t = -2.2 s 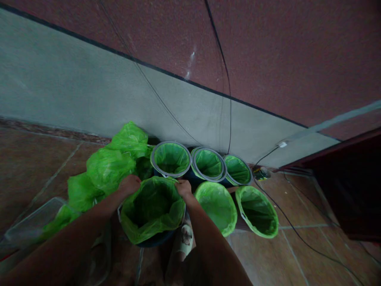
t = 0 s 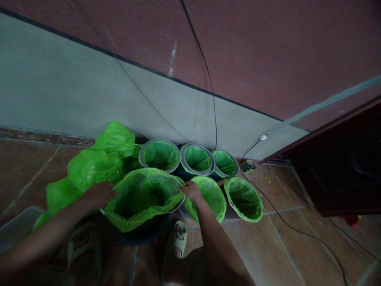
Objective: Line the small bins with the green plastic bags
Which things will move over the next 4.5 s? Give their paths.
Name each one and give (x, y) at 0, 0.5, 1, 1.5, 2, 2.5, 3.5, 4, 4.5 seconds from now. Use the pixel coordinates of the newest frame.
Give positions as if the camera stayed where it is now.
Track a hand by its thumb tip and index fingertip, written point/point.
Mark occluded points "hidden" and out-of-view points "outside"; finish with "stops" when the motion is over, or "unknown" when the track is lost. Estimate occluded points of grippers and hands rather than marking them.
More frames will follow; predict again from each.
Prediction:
filled green drawstring bag: (145, 199) (144, 199) (143, 199) (141, 208) (143, 207) (148, 209) (146, 208) (145, 210) (146, 206)
right hand: (180, 190)/(181, 191) (181, 187)/(180, 187) (181, 176)/(179, 179) (156, 174)/(156, 163) (154, 167)/(154, 172) (167, 159)/(167, 155) (157, 192)/(158, 196) (151, 183)/(154, 186) unknown

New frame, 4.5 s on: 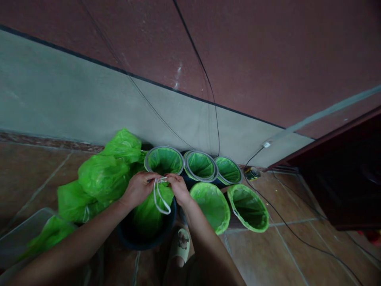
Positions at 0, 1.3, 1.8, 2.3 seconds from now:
left hand: (158, 180)/(163, 181) (167, 185)/(163, 191) (161, 183)/(160, 183) (160, 184)/(166, 183)

